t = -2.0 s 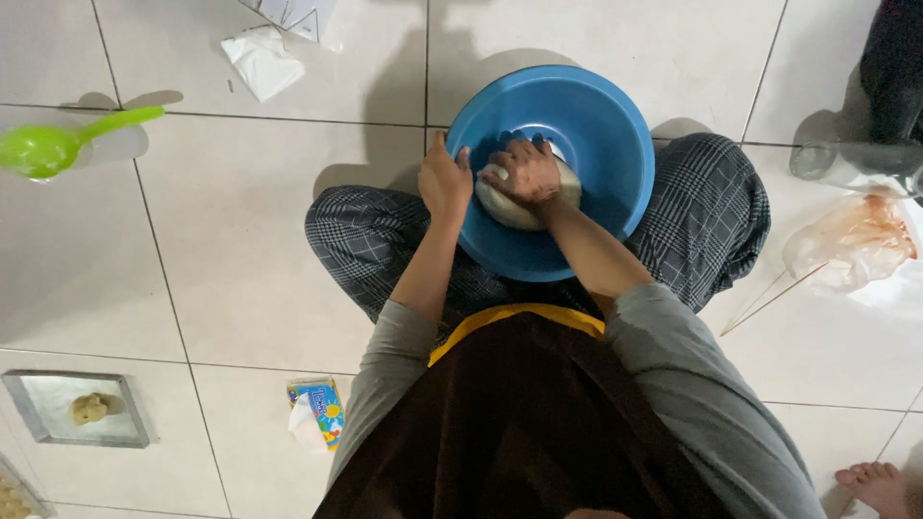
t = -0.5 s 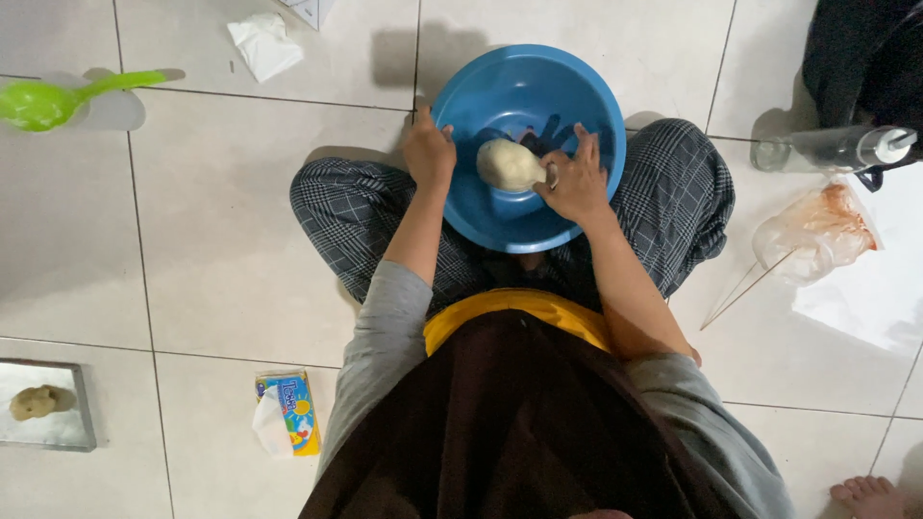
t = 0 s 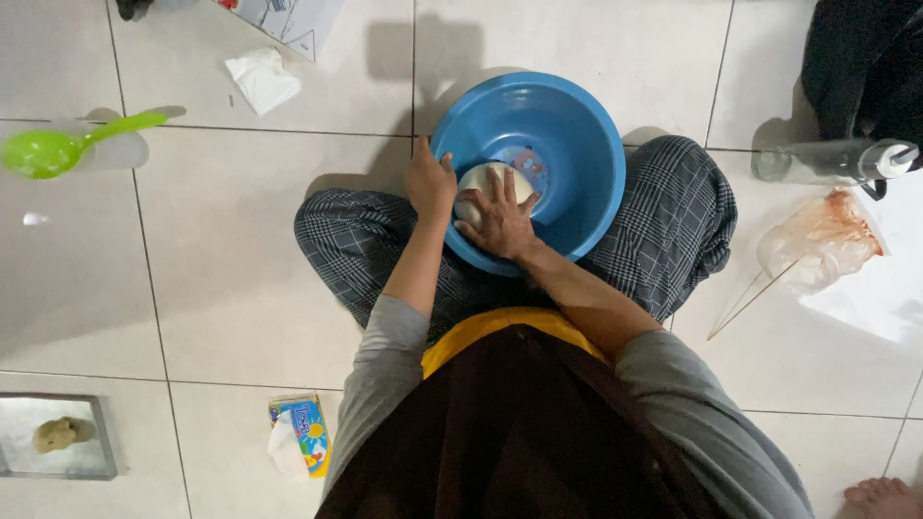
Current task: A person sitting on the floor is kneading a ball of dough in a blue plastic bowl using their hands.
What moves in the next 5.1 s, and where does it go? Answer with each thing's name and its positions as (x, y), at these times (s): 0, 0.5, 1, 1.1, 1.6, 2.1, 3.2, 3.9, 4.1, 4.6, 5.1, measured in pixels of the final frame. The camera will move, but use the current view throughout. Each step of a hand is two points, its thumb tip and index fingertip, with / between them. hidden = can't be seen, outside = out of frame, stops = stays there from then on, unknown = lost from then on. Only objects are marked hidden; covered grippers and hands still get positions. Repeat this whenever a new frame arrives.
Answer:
pale dough ball: (493, 193) (492, 179) (492, 170) (504, 175) (504, 186) (495, 180) (500, 195) (501, 182) (502, 175) (508, 171) (503, 199)
right hand: (461, 225)/(467, 196) (457, 171)/(472, 150) (485, 140)/(493, 133) (507, 142)/(510, 138) (532, 185)/(536, 168) (475, 188)/(482, 165) (485, 195)/(492, 170) (488, 176)/(504, 153) (490, 157)/(506, 138) (499, 138)/(515, 128) (508, 238)/(492, 182)

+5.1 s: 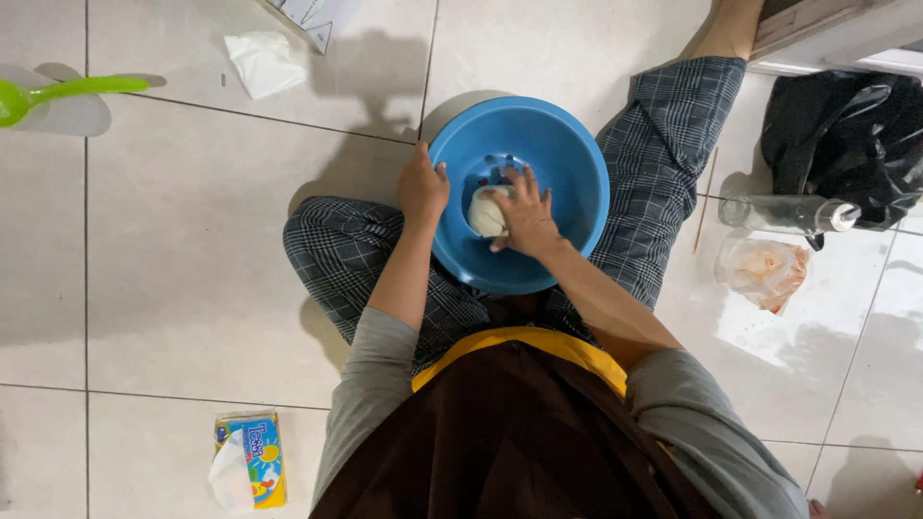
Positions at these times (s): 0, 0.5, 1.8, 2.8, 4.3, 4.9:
pale dough ball: (495, 211) (495, 196) (502, 221) (504, 219) (492, 223) (493, 186)
right hand: (496, 249)/(487, 194) (474, 203)/(481, 164) (462, 234)/(467, 214) (474, 206)/(479, 194) (475, 250)/(475, 211) (461, 164)/(479, 146)

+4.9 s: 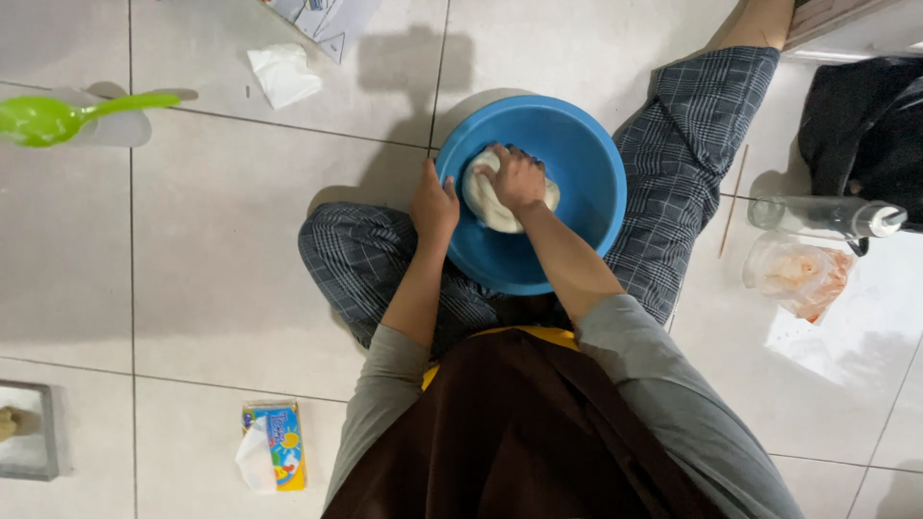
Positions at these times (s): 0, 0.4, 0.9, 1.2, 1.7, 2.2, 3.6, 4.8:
pale dough ball: (506, 190) (506, 221) (518, 202) (504, 202) (502, 230) (504, 201) (531, 210) (525, 187)
left hand: (450, 178)/(428, 163) (446, 173)/(426, 150) (447, 174)/(428, 152) (446, 174)/(426, 153) (447, 174)/(429, 154) (448, 175)/(433, 158) (454, 172)/(438, 147) (453, 172)/(436, 147)
right hand: (474, 168)/(493, 149) (492, 220)/(506, 198) (529, 206)/(544, 178) (497, 168)/(503, 144) (484, 256)/(475, 234) (480, 211)/(483, 181) (568, 243)/(551, 206) (484, 175)/(494, 156)

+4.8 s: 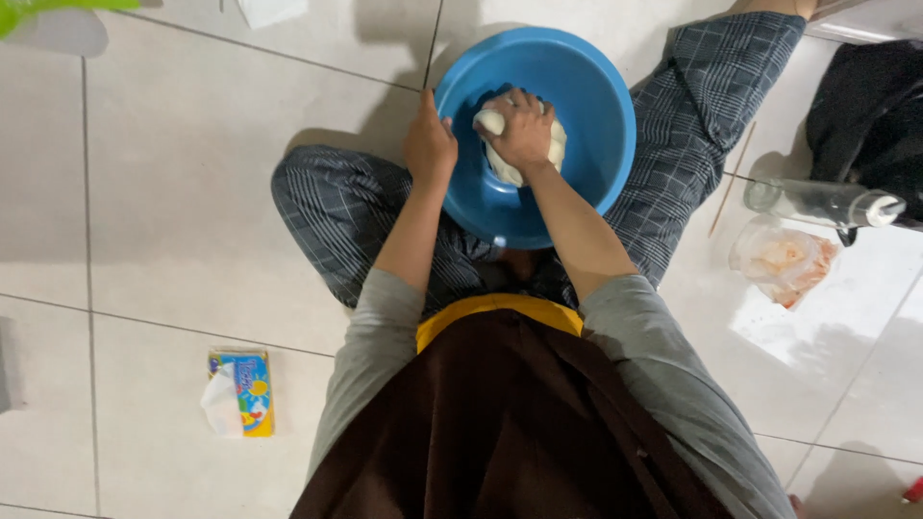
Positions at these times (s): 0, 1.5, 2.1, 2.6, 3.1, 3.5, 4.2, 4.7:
pale dough ball: (521, 143) (527, 149) (532, 165) (535, 154) (523, 161) (524, 151) (518, 171) (528, 127)
right hand: (478, 127)/(490, 106) (482, 144)/(491, 136) (493, 158)/(499, 150) (555, 149)/(555, 141) (494, 160)/(503, 138) (481, 179)/(491, 139) (496, 179)/(501, 149) (521, 178)/(517, 150)

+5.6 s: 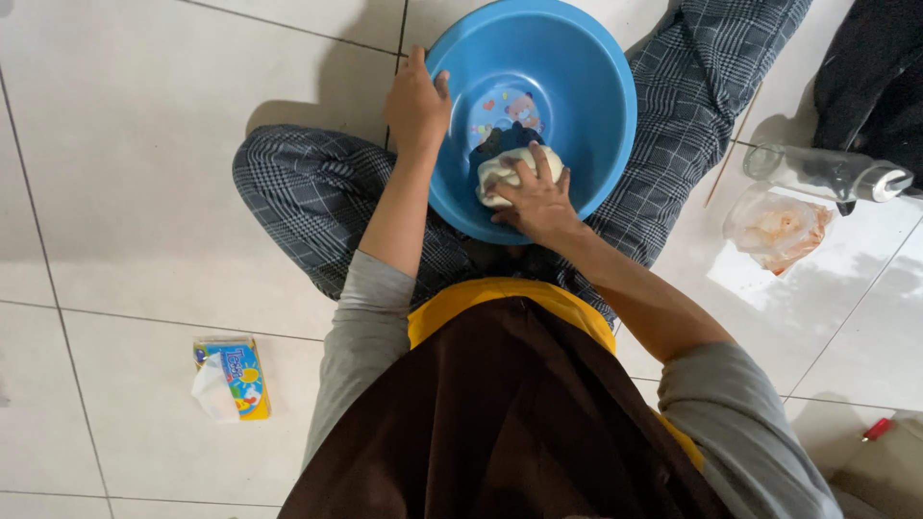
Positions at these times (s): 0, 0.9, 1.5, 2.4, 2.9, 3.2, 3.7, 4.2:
pale dough ball: (518, 174) (497, 158) (506, 138) (515, 187) (501, 136) (503, 136) (501, 172) (514, 121)
right hand: (498, 216)/(491, 189) (485, 151)/(494, 119) (514, 215)/(505, 204) (501, 203)/(506, 191) (465, 107)/(483, 94) (465, 96)/(487, 85) (507, 183)/(499, 147) (519, 163)/(508, 143)

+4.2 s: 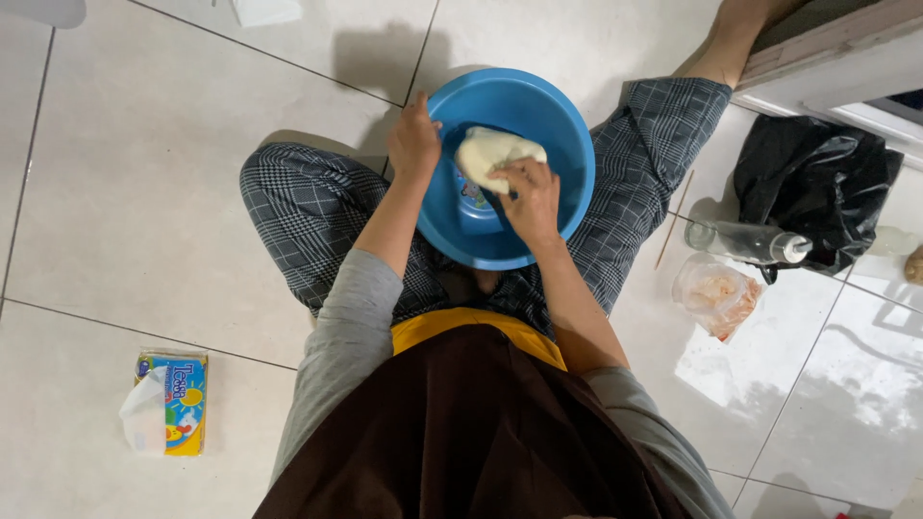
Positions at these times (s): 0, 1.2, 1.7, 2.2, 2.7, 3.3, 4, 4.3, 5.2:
pale dough ball: (499, 159) (491, 218) (485, 191) (487, 184) (482, 219) (495, 169) (488, 185) (494, 211) (483, 174)
right hand: (500, 196)/(493, 175) (463, 233)/(475, 216) (459, 166)/(471, 155) (459, 150)/(466, 137) (472, 235)/(480, 200) (479, 217)/(479, 205) (463, 170)/(476, 166) (473, 238)/(476, 201) (461, 156)/(464, 144)

